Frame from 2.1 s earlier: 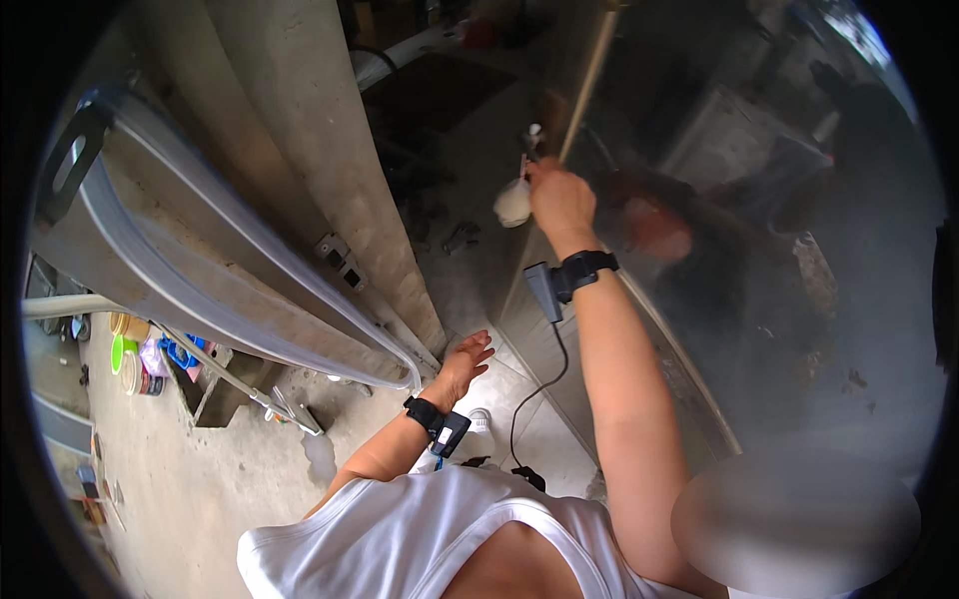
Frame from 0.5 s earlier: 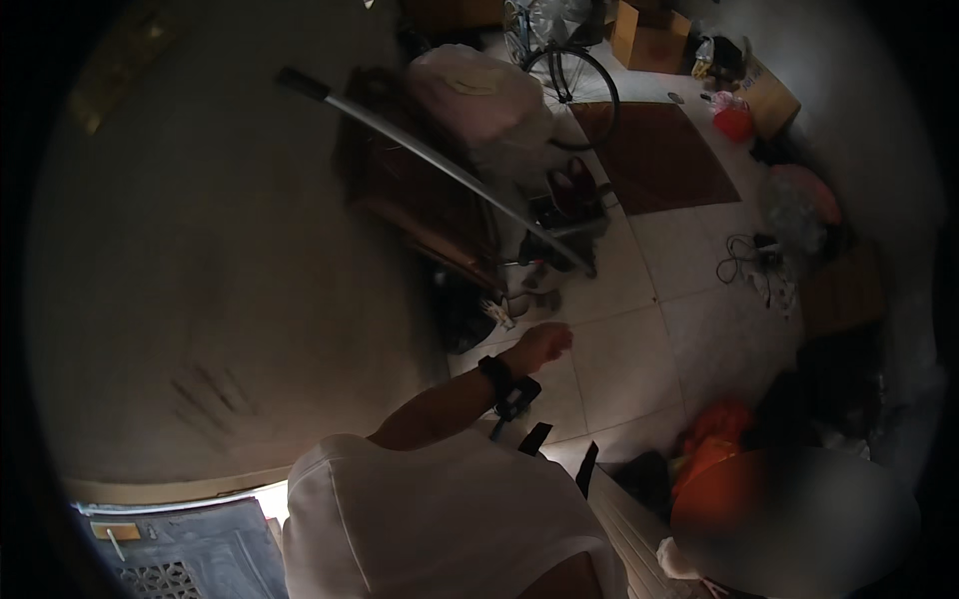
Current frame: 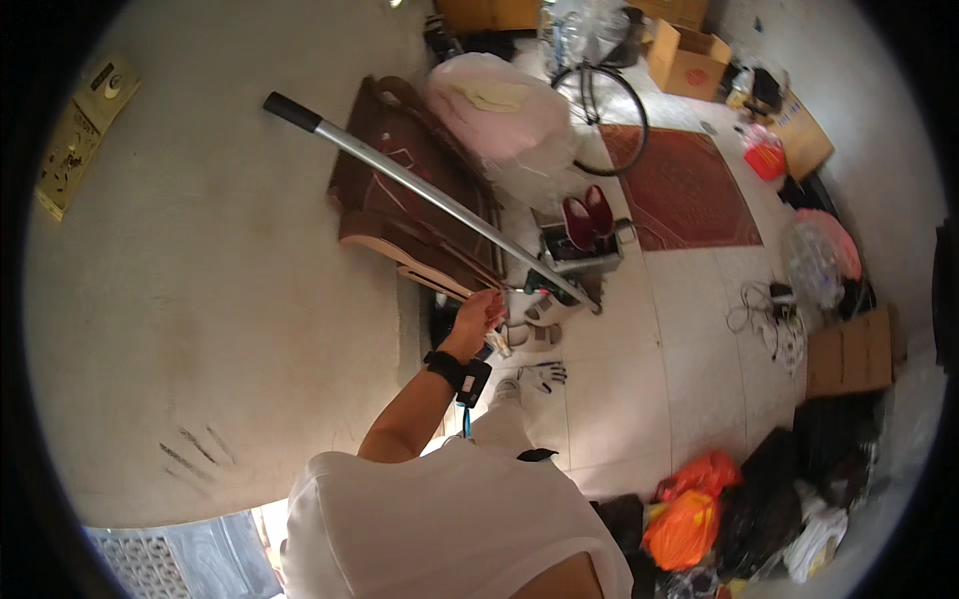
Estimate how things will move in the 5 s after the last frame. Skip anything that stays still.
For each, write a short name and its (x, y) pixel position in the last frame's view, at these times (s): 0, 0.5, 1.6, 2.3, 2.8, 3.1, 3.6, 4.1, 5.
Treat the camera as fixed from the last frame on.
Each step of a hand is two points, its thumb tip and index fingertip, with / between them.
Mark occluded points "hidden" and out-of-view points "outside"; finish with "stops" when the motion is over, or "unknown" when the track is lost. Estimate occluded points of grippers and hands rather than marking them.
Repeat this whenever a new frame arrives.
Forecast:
bunch of red and white plastic ribbons: (393, 177) (393, 177) (392, 204) (394, 186) (435, 149) (479, 136) (521, 171) (528, 151) (449, 266)
left hand: (485, 293)/(493, 293) (385, 283)/(394, 279) (447, 339)/(450, 339) (454, 307)/(457, 305) (459, 298)/(463, 296) (464, 265)/(467, 266) (544, 211)/(535, 205) (482, 233)/(493, 240) (327, 466)/(339, 464)
right hand: (720, 585)/(732, 581) (593, 203)/(589, 174) (385, 183)/(375, 185) (383, 168)/(388, 177) (462, 123)/(460, 132) (489, 112)/(489, 124) (518, 130)/(518, 143) (548, 109)/(550, 124) (460, 205)/(466, 230)

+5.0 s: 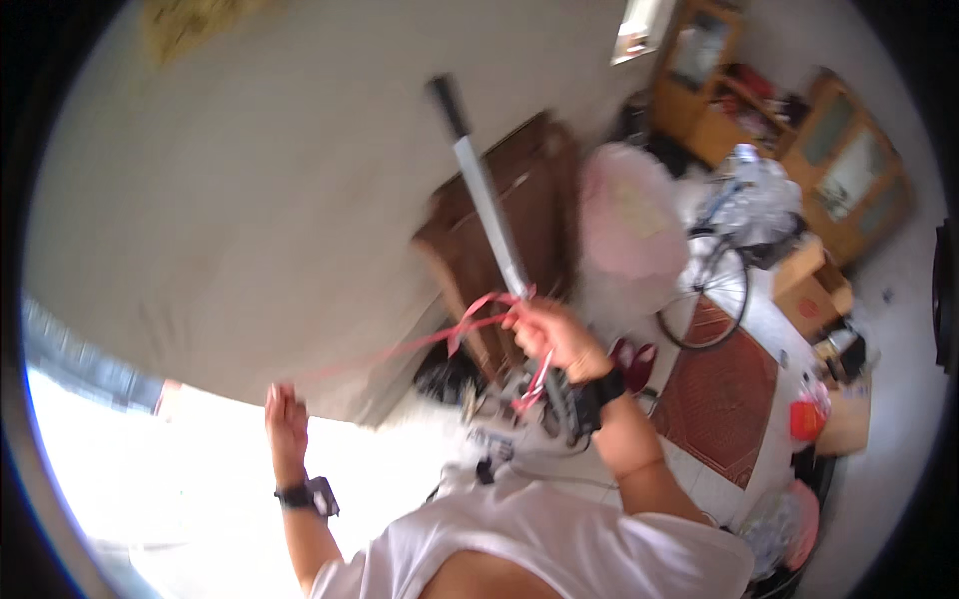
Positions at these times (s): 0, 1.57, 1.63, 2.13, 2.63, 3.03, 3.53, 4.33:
bunch of red and white plastic ribbons: (487, 322) (332, 395) (320, 393) (258, 481) (180, 467) (158, 465) (161, 344) (168, 269)
left hand: (273, 361)/(283, 368) (330, 424)/(346, 412) (324, 432)/(341, 425) (236, 515)/(247, 513) (176, 522)/(180, 516) (150, 478)/(154, 473) (164, 340)/(171, 339) (168, 255)/(170, 257)
right hand: (539, 285)/(525, 307) (313, 367)/(327, 399) (303, 363)/(314, 395) (277, 428)/(287, 446) (198, 386)/(202, 400) (173, 335)/(174, 346) (154, 302)/(156, 312) (204, 253)/(205, 260)

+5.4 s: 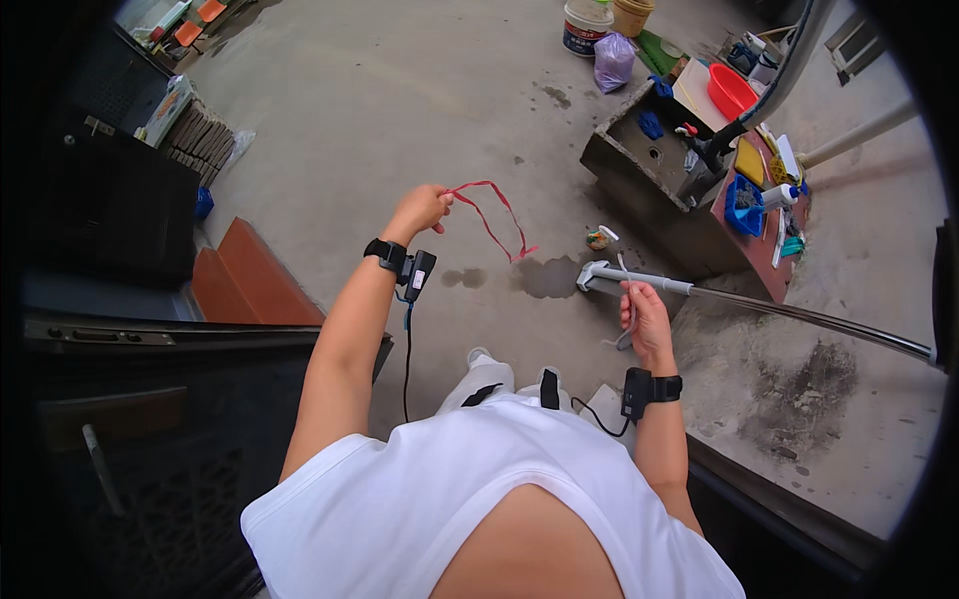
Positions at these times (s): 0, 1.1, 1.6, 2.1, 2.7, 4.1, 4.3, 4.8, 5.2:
bunch of red and white plastic ribbons: (491, 210) (411, 128) (363, 55) (346, 22) outside (284, 5) (278, 6) (267, 24) (261, 50)
left hand: (452, 198)/(453, 204) (373, 124)/(384, 133) (337, 62)/(351, 62) (322, 17)/(327, 16) outside (284, 2)/(286, 2) (284, 4)/(283, 5) (261, 22)/(262, 23) (246, 62)/(247, 60)
right hand: (632, 286)/(623, 286) (421, 119)/(427, 132) (365, 52)/(362, 62) (365, 23)/(364, 31) outside outside/(278, 1) outside/(272, 5) (271, 20)/(266, 32) (264, 47)/(269, 45)

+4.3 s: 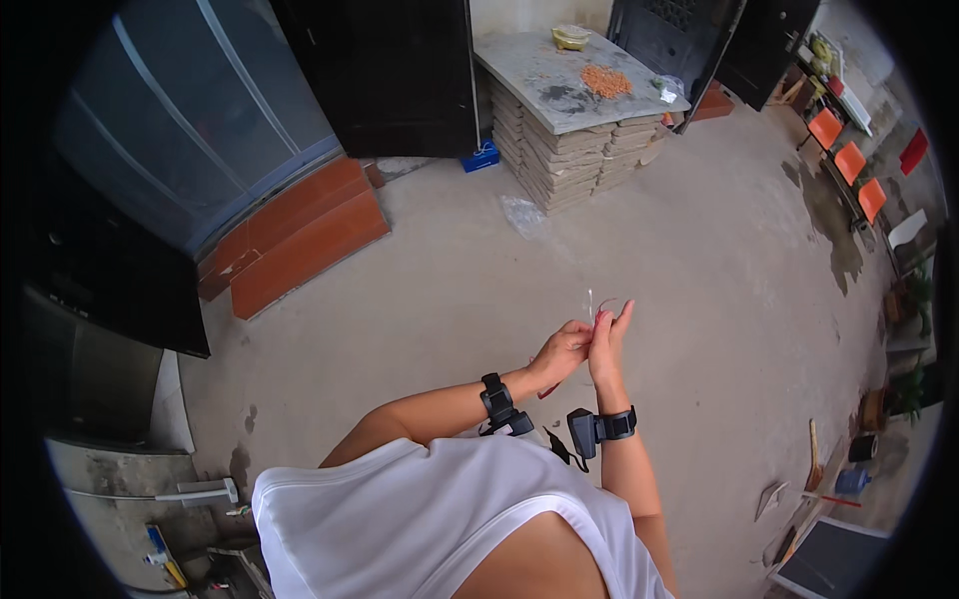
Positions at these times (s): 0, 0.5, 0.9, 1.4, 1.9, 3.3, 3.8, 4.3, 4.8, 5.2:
bunch of red and white plastic ribbons: (593, 329) (493, 311) (353, 316) (262, 278) (197, 252) (184, 112) (171, 111) (154, 161) (150, 170) (153, 115)
translucent mesh door curtain: (195, 112) (195, 112) (195, 112) (195, 112) (195, 112) (166, 76) (165, 90) (117, 162) (116, 173) (116, 173)
left hand: (593, 346)/(601, 341) (484, 300)/(498, 300) (301, 297)/(312, 296) (206, 308)/(214, 304) (135, 348)/(139, 344) (183, 110)/(187, 110) (167, 117)/(168, 118) (145, 166)/(140, 171) (149, 169)/(151, 169) (149, 115)/(150, 113)
right hand: (606, 312)/(632, 305) (503, 322)/(509, 300) (396, 314)/(402, 323) (312, 222)/(318, 225) (253, 183)/(258, 185) (197, 98)/(202, 104) (236, 54)/(241, 53) (262, 44)/(268, 44) (224, 62)/(228, 64) (158, 113)/(158, 115)

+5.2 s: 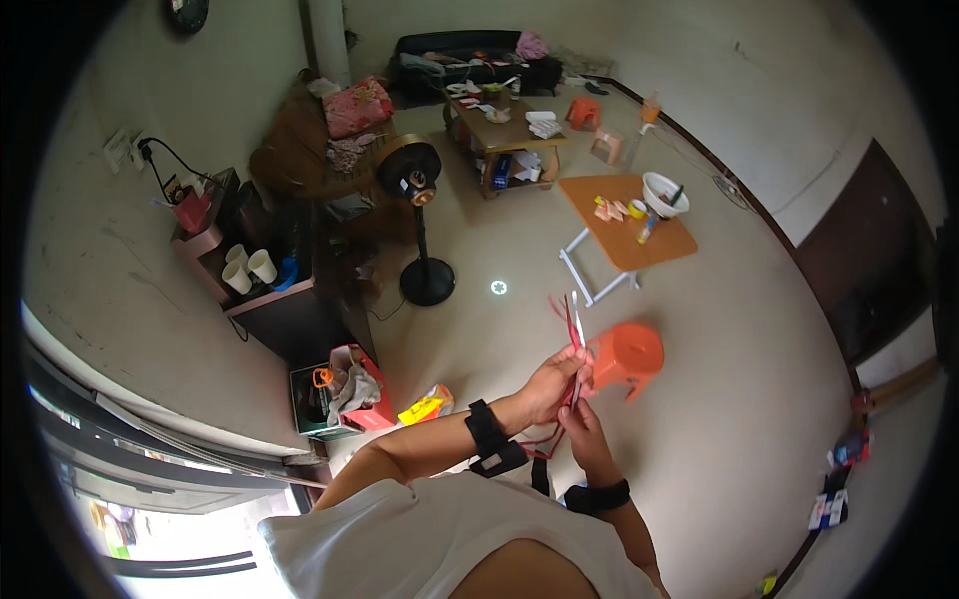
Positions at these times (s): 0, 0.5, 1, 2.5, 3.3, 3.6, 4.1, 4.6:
bunch of red and white plastic ribbons: (572, 367) (531, 238) (534, 174) (425, 93) (433, 139) (433, 147) (431, 144) (414, 111)
scissors with red and yellow handles: hidden hidden hidden hidden (465, 154) (478, 174) (475, 160) (436, 108)
left hand: (573, 342)/(582, 351) (473, 260)/(480, 269) (519, 162)/(518, 161) (421, 89)/(424, 90) (427, 141)/(430, 141) (430, 151)/(433, 150) (422, 148)/(425, 147) (412, 110)/(416, 112)
right hand: (571, 404)/(562, 402) (572, 242)/(568, 252) (521, 159)/(522, 168) (428, 84)/(426, 87) (462, 156)/(462, 159) (479, 172)/(480, 172) (465, 164)/(475, 164) (434, 106)/(436, 109)

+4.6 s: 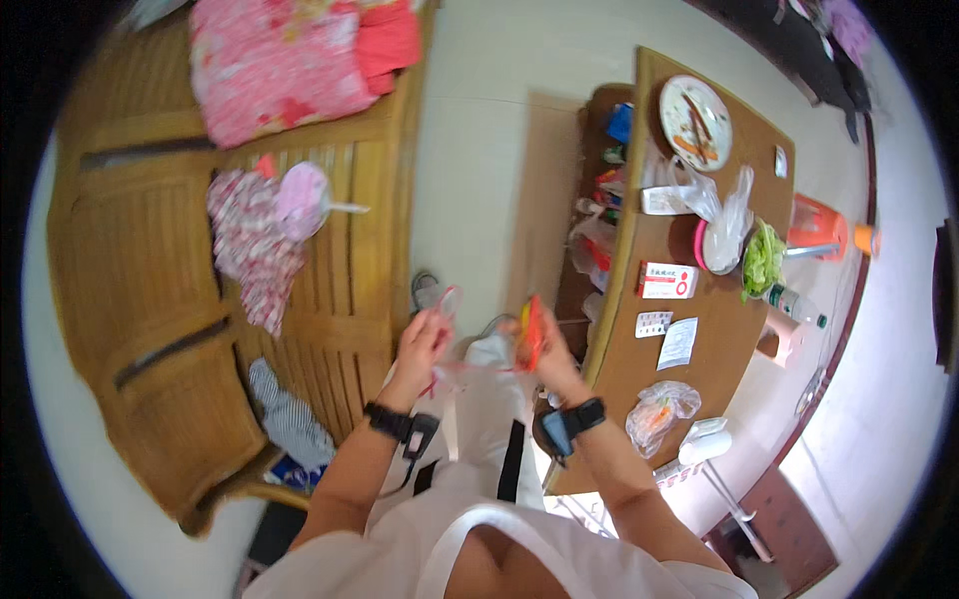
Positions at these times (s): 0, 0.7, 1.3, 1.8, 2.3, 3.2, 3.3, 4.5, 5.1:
bunch of red and white plastic ribbons: (441, 337) (331, 387) (327, 581) outside outside outside outside outside outside
translucent mesh door curtain: (308, 598) (308, 598) (308, 598) (308, 598) (308, 598) (308, 598) (308, 598) (308, 598) outside
scissors with red and yellow handles: (530, 329) (312, 266) (252, 567) outside outside outside outside outside outside
left hand: (440, 304)/(452, 315) (301, 361)/(328, 382) (329, 581)/(346, 576) outside outside outside outside outside outside/(314, 596)
right hand: (528, 329)/(542, 287) (305, 327)/(300, 271) (288, 587)/(254, 560) outside outside outside outside outside outside

